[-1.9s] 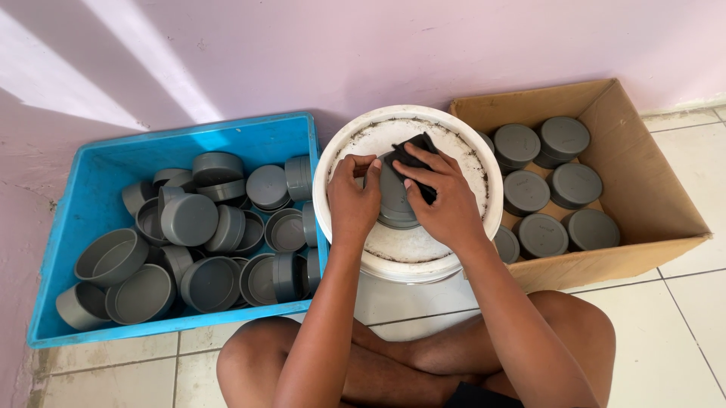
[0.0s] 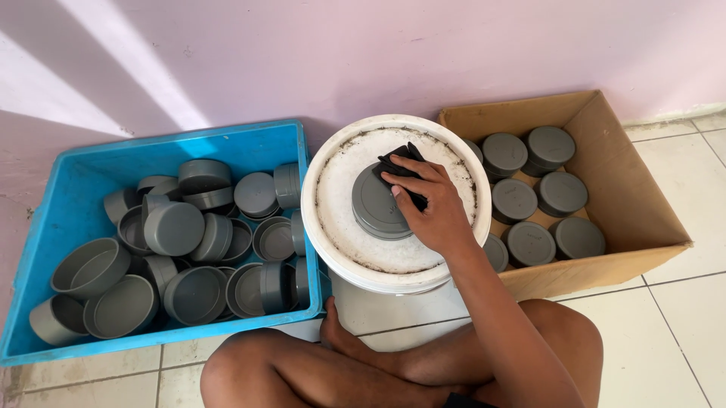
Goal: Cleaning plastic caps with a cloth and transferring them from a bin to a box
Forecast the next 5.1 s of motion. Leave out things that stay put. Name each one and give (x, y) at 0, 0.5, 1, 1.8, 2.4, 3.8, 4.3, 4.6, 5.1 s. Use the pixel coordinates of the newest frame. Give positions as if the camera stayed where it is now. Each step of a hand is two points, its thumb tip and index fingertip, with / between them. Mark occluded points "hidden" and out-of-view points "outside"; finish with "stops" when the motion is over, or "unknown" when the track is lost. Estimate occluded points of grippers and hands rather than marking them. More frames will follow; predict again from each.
black cloth: (403, 170) (407, 172) (408, 168) (408, 169) (409, 170) (388, 165) (391, 159) (382, 182) (383, 194)
right hand: (399, 186)/(380, 174) (400, 189)/(383, 177) (417, 185)/(384, 170) (413, 185)/(382, 172) (416, 184)/(385, 174) (378, 191)/(354, 177) (392, 177)/(366, 162) (399, 217)/(360, 210) (398, 232)/(353, 219)

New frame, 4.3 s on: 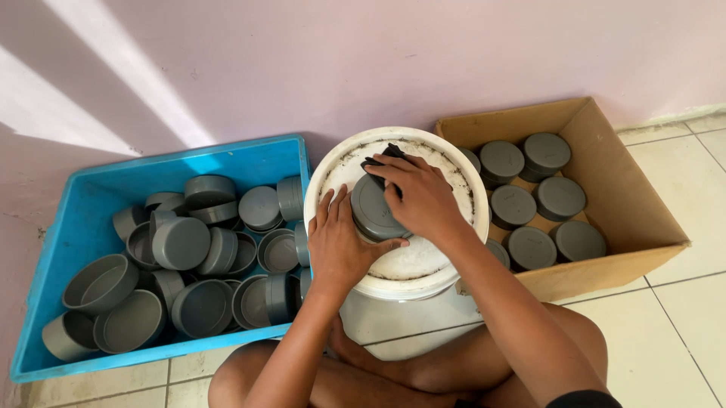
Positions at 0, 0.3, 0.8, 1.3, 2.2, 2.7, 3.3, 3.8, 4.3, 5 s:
black cloth: (389, 167) (381, 189) (382, 201) (383, 181) (379, 175) (373, 190) (390, 176) (386, 171) (402, 177) (393, 166)
left hand: (405, 248)/(353, 193) (400, 247)/(353, 197) (394, 245)/(353, 198) (384, 237)/(348, 198) (376, 232)/(350, 194) (371, 230)/(351, 202) (396, 246)/(358, 186) (399, 251)/(356, 212) (399, 249)/(350, 189) (399, 248)/(353, 190)
right hand: (391, 184)/(366, 171) (399, 222)/(360, 216) (398, 236)/(354, 225) (374, 219)/(341, 192) (369, 208)/(347, 179) (374, 225)/(352, 206) (393, 212)/(368, 193) (385, 207)/(363, 185) (407, 202)/(385, 181) (386, 195)/(373, 167)

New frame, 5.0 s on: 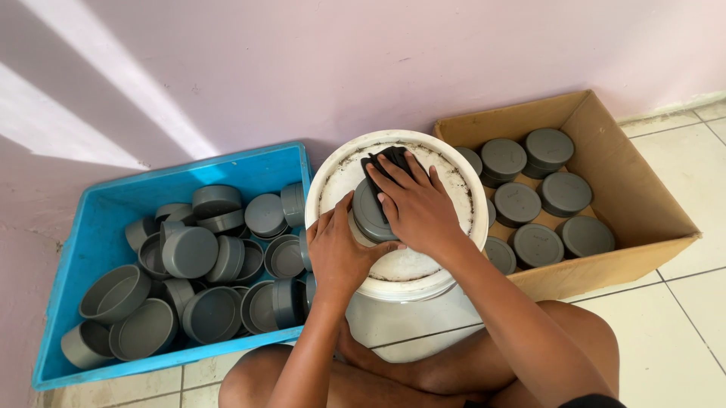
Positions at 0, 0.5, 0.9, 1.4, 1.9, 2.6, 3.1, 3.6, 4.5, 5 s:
black cloth: (389, 168) (399, 174) (406, 217) (399, 176) (400, 171) (399, 172) (408, 185) (403, 215) (382, 179) (372, 202)
left hand: (399, 249)/(351, 193) (398, 248)/(351, 194) (388, 239)/(350, 194) (400, 247)/(350, 192) (400, 249)/(351, 194) (402, 247)/(350, 193) (399, 248)/(352, 195) (381, 243)/(351, 196) (380, 240)/(353, 197) (365, 230)/(349, 204)
right hand: (384, 196)/(370, 170) (398, 196)/(380, 172) (393, 253)/(384, 212) (398, 198)/(386, 166) (398, 189)/(385, 165) (397, 194)/(381, 171) (395, 210)/(385, 186) (373, 252)/(371, 218) (354, 208)/(351, 182) (365, 227)/(351, 213)

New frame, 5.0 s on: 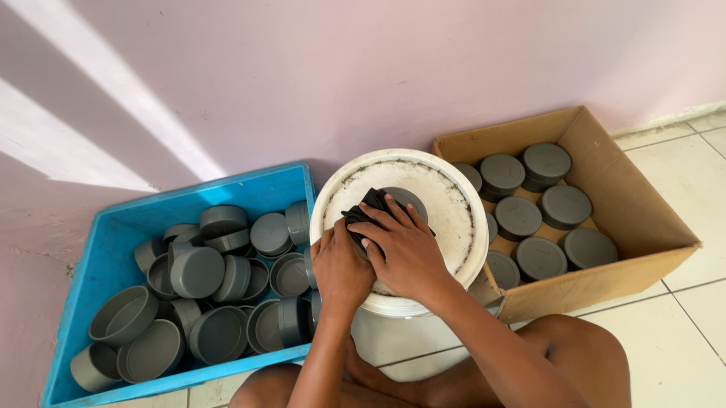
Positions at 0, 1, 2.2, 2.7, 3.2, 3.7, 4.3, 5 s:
black cloth: (372, 218) (374, 243) (390, 241) (390, 241) (390, 241) (370, 237) (389, 219) (398, 189)
left hand: (366, 245)/(350, 220) (367, 255)/(334, 199) (381, 243)/(367, 214) (383, 241)/(366, 211) (374, 244)/(363, 213) (376, 244)/(344, 207) (377, 248)/(350, 212) (393, 256)/(349, 208)
right hand: (365, 242)/(352, 229) (376, 260)/(364, 245) unknown

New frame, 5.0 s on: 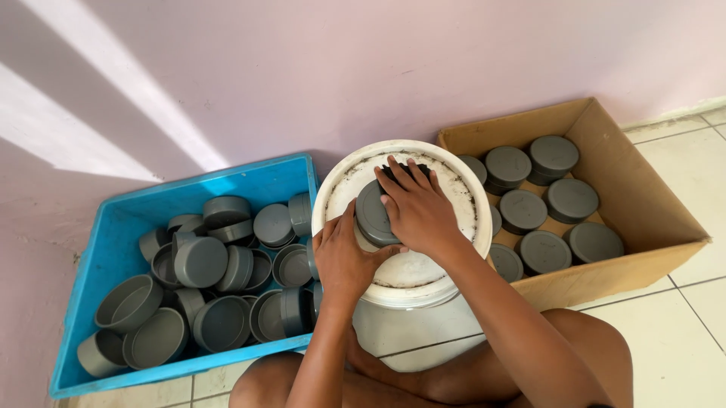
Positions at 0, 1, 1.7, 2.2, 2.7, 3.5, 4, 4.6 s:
black cloth: (403, 181) (405, 213) (397, 202) (369, 217) (392, 207) (412, 206) (404, 191) (413, 181)
left hand: (397, 250)/(353, 201) (391, 245)/(340, 192) (395, 247)/(350, 193) (387, 241)/(346, 200) (395, 245)/(364, 184) stops
right hand: (385, 199)/(376, 174) (400, 227)/(390, 206) (403, 217)/(384, 195) (375, 235)/(365, 212) (381, 243)/(389, 202) (412, 237)/(391, 216) (402, 213)/(386, 191) (408, 206)/(399, 175)

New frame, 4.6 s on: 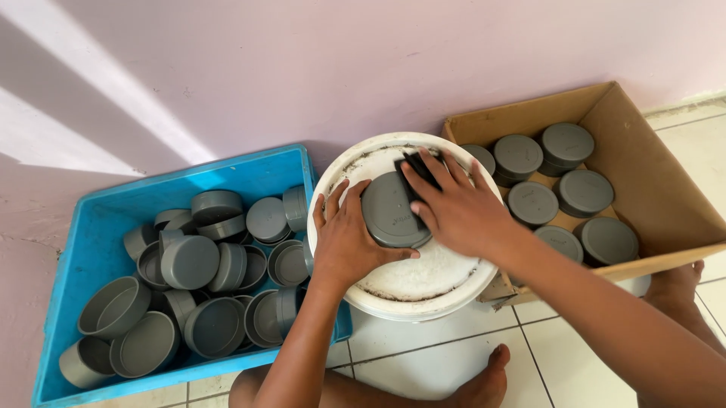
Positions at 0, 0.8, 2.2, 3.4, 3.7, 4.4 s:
black cloth: (420, 178) (419, 188) (406, 179) (423, 193) (416, 194) (416, 182)
left hand: (417, 256)/(369, 184) (415, 262)/(370, 187) (413, 261)/(365, 186) (405, 244)/(361, 184) (403, 246)/(361, 186) (400, 246)/(359, 185)
right hand: (415, 208)/(404, 172) (414, 221)/(393, 188) (412, 204)/(394, 170) (372, 267)/(397, 185) (374, 259)/(396, 184) (375, 236)/(402, 168)

